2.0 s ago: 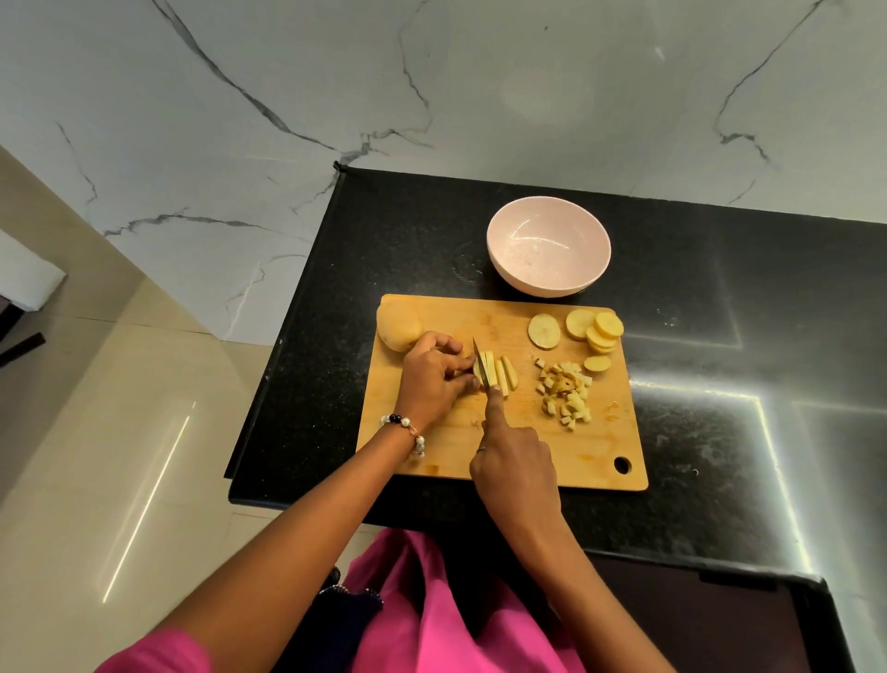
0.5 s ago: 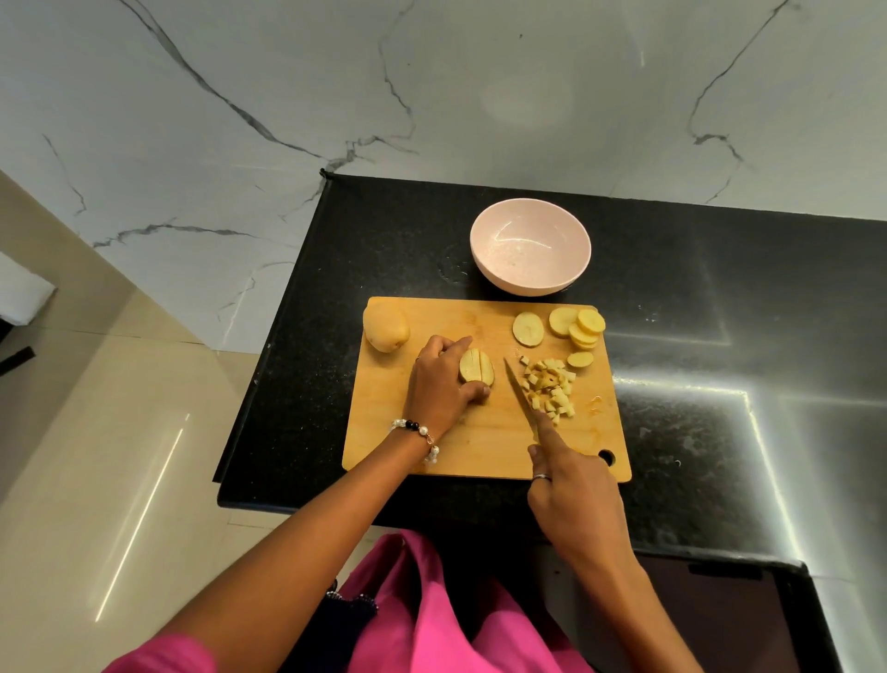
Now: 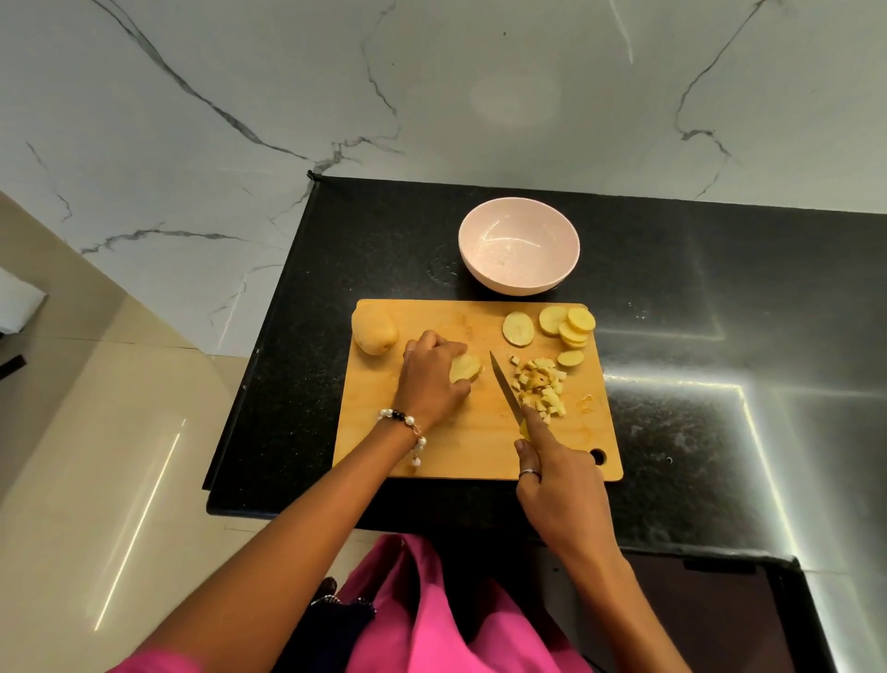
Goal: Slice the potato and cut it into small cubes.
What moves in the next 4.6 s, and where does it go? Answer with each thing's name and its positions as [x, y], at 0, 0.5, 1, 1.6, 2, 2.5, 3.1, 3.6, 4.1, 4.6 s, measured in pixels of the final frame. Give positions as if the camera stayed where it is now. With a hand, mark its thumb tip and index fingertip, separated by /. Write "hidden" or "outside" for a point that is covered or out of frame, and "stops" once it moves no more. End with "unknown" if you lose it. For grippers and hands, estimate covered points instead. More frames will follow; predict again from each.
yellow-handled knife: [513, 401] [498, 396] [484, 394] [484, 431] [473, 390] [468, 391] [467, 389] [472, 427] [457, 387] [469, 419]
left hand: [469, 376]/[462, 337] [465, 386]/[454, 340] [468, 383]/[461, 344] [468, 382]/[461, 347] [462, 386]/[457, 346] [461, 384]/[458, 348] [457, 385]/[449, 347] [456, 384]/[448, 350] [452, 381]/[441, 352] [454, 382]/[443, 356]
right hand: [519, 439]/[527, 391] [503, 437]/[516, 385] [491, 433]/[501, 380] [490, 496]/[507, 426] [479, 432]/[489, 375] [473, 448]/[479, 382] [480, 432]/[483, 370] [484, 489]/[485, 415] [472, 434]/[470, 370] [484, 475]/[486, 404]

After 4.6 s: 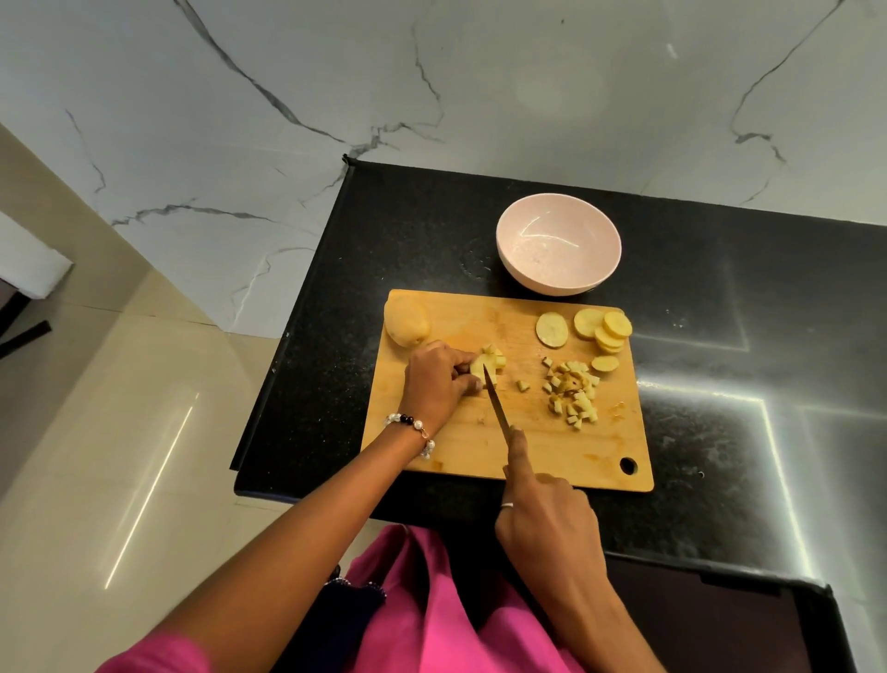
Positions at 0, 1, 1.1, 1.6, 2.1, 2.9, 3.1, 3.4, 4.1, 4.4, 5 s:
yellow-handled knife: [503, 420] [493, 421] [475, 417] [511, 393] [565, 401] [535, 403] [531, 389] [551, 385] [533, 399] [508, 390] [507, 411]
potato slice cut in strips: [485, 365] [485, 369] [485, 369] [523, 374] [548, 385] [548, 385] [548, 385] hidden hidden hidden hidden
round potato slice: [552, 329] [552, 329] [552, 329] [552, 329] [552, 329] [526, 332] [511, 322] [495, 358] [487, 368] stops
left hand: [485, 380]/[474, 353] [465, 367]/[464, 350] [448, 357]/[451, 343] [446, 343]/[455, 334] [528, 315]/[551, 298] [528, 320]/[518, 313] [511, 307]/[501, 318] [490, 352]/[486, 364] [495, 387]/[481, 335] [492, 376]/[482, 333] [493, 376]/[482, 333]
right hand: [515, 477]/[522, 406] [501, 478]/[515, 409] [481, 467]/[496, 402] [503, 453]/[534, 392] [555, 442]/[580, 401] [533, 444]/[553, 397] [530, 433]/[551, 381] [552, 439]/[573, 384] [535, 442]/[556, 392] [510, 431]/[527, 378] [505, 474]/[524, 405]

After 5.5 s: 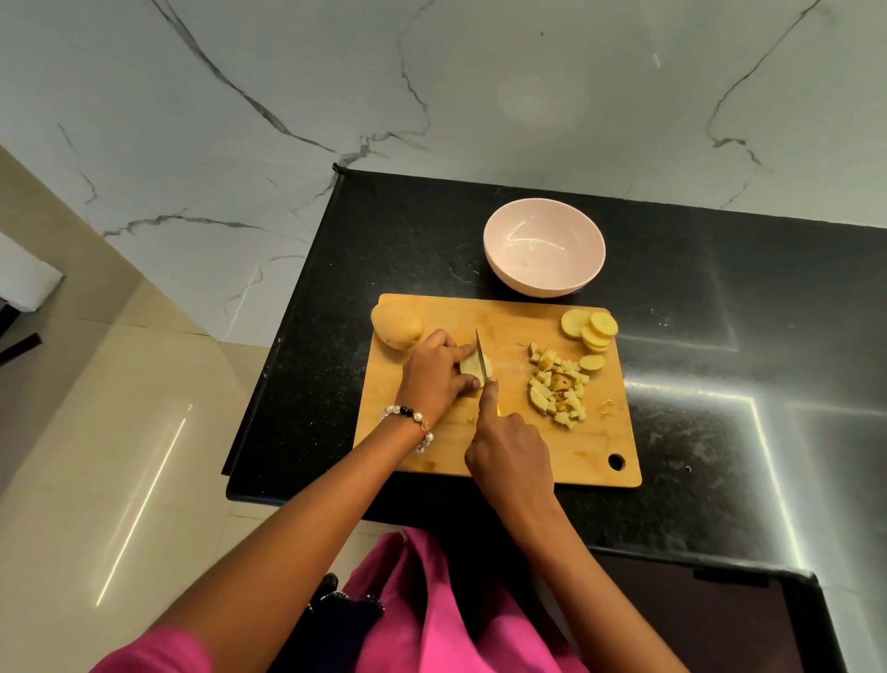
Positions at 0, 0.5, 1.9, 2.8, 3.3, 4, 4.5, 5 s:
yellow-handled knife: [486, 376] [486, 392] [477, 382] [474, 386] [490, 428] [523, 398] [508, 383] [500, 402]
left hand: [480, 377]/[472, 337] [475, 380]/[468, 337] [469, 378]/[462, 341] [465, 373]/[456, 346] [464, 374]/[456, 346] [483, 375]/[474, 338] stops
right hand: [493, 421]/[498, 362] [494, 442]/[506, 376] [485, 427]/[490, 365] [481, 429]/[487, 368] [499, 463]/[502, 401] [528, 428]/[536, 384] [512, 420]/[523, 368] [511, 461]/[512, 392]

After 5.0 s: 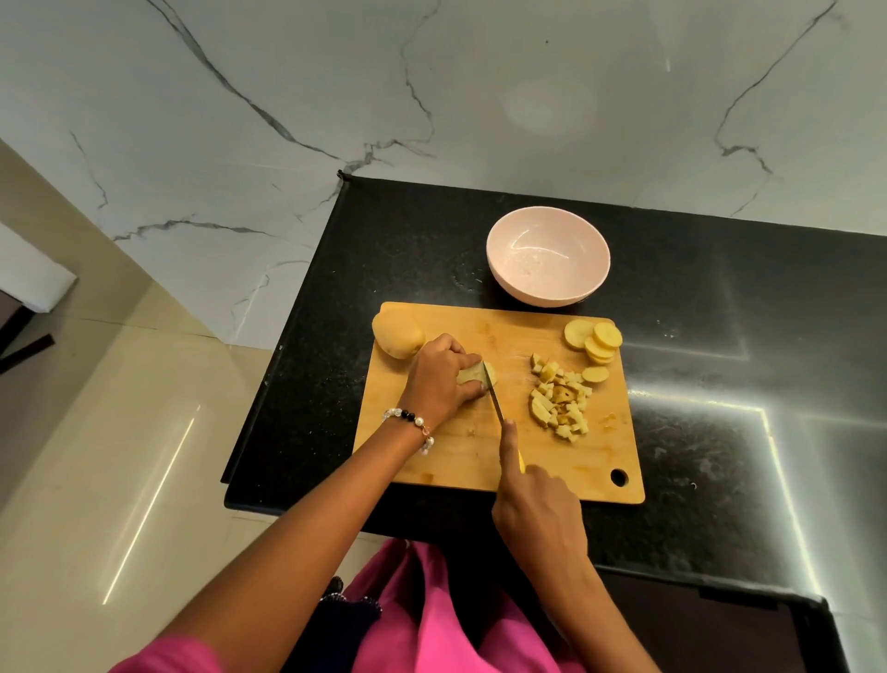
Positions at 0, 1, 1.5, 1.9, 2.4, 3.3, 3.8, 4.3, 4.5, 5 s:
yellow-handled knife: [500, 415] [501, 415] [480, 401] [485, 400] [475, 407] [453, 410] [495, 395] [535, 405] [503, 413] [543, 407]
round potato slice: [477, 375] [477, 375] [475, 376] [475, 376] [476, 377] [473, 377] [508, 377] [544, 373] stops
left hand: [485, 381]/[476, 348] [477, 386]/[465, 350] [469, 380]/[462, 355] [468, 384]/[455, 355] [463, 379]/[455, 362] [416, 360]/[428, 341] [424, 346]/[437, 334] [447, 348]/[461, 337] [447, 346]/[458, 333] [460, 345]/[474, 332]
right hand: [510, 476]/[513, 405] [514, 470]/[516, 400] [495, 456]/[494, 387] [496, 449]/[497, 382] [490, 466]/[491, 395] [465, 455]/[469, 393] [496, 455]/[516, 393] [534, 456]/[560, 401] [508, 467]/[524, 405] [548, 464]/[567, 404]

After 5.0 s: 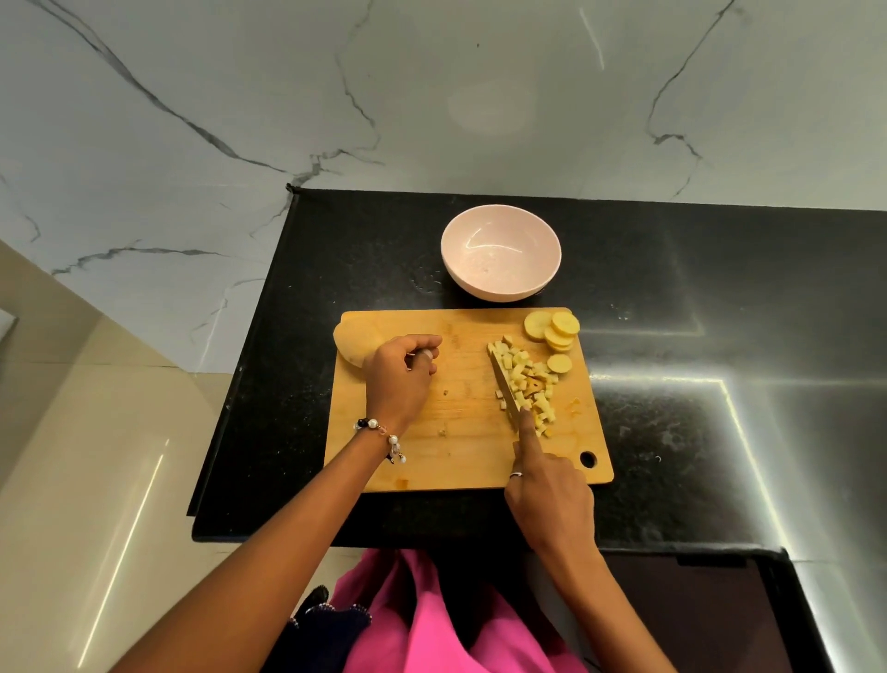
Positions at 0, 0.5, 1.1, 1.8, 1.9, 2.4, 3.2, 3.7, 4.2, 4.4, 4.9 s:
yellow-handled knife: [509, 400] [585, 413] [571, 413] [484, 398] [476, 398] [463, 395] [461, 410] [456, 394] [455, 409] [454, 410] [449, 395]
round potato slice: [565, 323] [565, 323] [568, 311] [445, 379] stops
left hand: [422, 347]/[435, 333] [544, 311]/[554, 298] [575, 314]/[567, 293] [470, 394]/[437, 348] [461, 394]/[435, 344] [454, 394]/[443, 350] [455, 395]/[441, 353] [451, 397]/[437, 353] [452, 398]/[439, 356] [450, 398]/[437, 354] [440, 397]/[428, 354]
right hand: [519, 455]/[532, 395] [588, 436]/[592, 400] [571, 437]/[579, 401] [492, 429]/[501, 384] [483, 432]/[492, 385] [471, 443]/[478, 383] [467, 469]/[477, 398] [466, 445]/[472, 380] [456, 521]/[461, 438] [458, 480]/[467, 404] [460, 447]/[466, 381]

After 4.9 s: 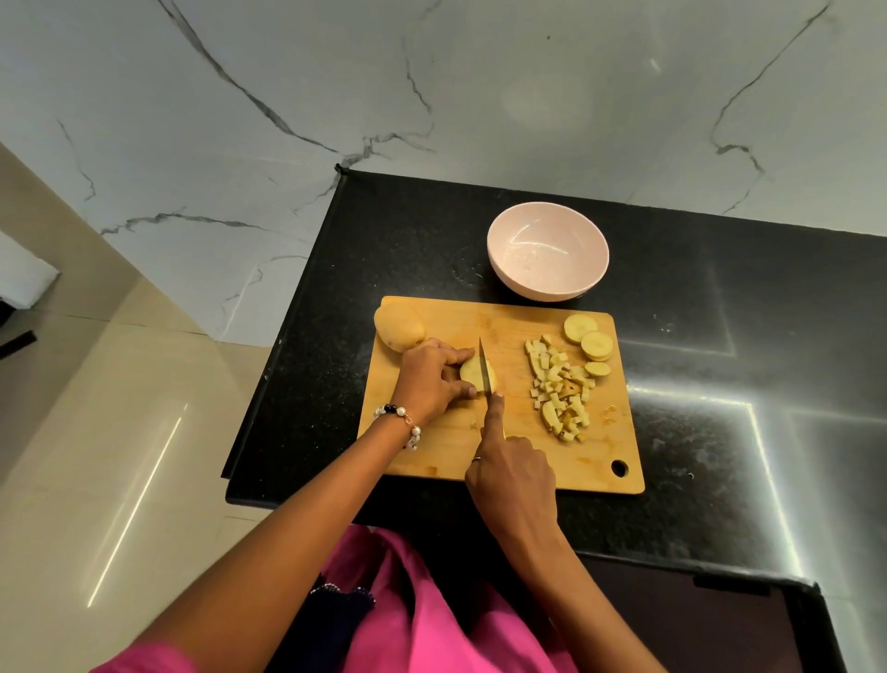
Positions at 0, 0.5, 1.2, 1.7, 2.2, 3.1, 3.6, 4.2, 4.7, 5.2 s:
yellow-handled knife: [488, 389] [482, 381] [482, 390] [477, 384] [480, 394] [484, 422] [481, 392] [472, 383] [491, 414] [522, 397]
left hand: [475, 390]/[466, 346] [476, 389]/[468, 349] [473, 388]/[460, 346] [471, 385]/[465, 354] [471, 388]/[465, 354] [473, 386]/[481, 357] [467, 383]/[464, 350] [464, 379]/[462, 357] [465, 380]/[466, 360] [485, 382]/[473, 346]
right hand: [494, 441]/[506, 376] [486, 429]/[497, 366] [490, 439]/[501, 373] [476, 433]/[486, 371] [483, 443]/[500, 378] [488, 467]/[500, 404] [481, 427]/[497, 371] [473, 435]/[484, 371] [490, 457]/[512, 398] [522, 428]/[536, 382]

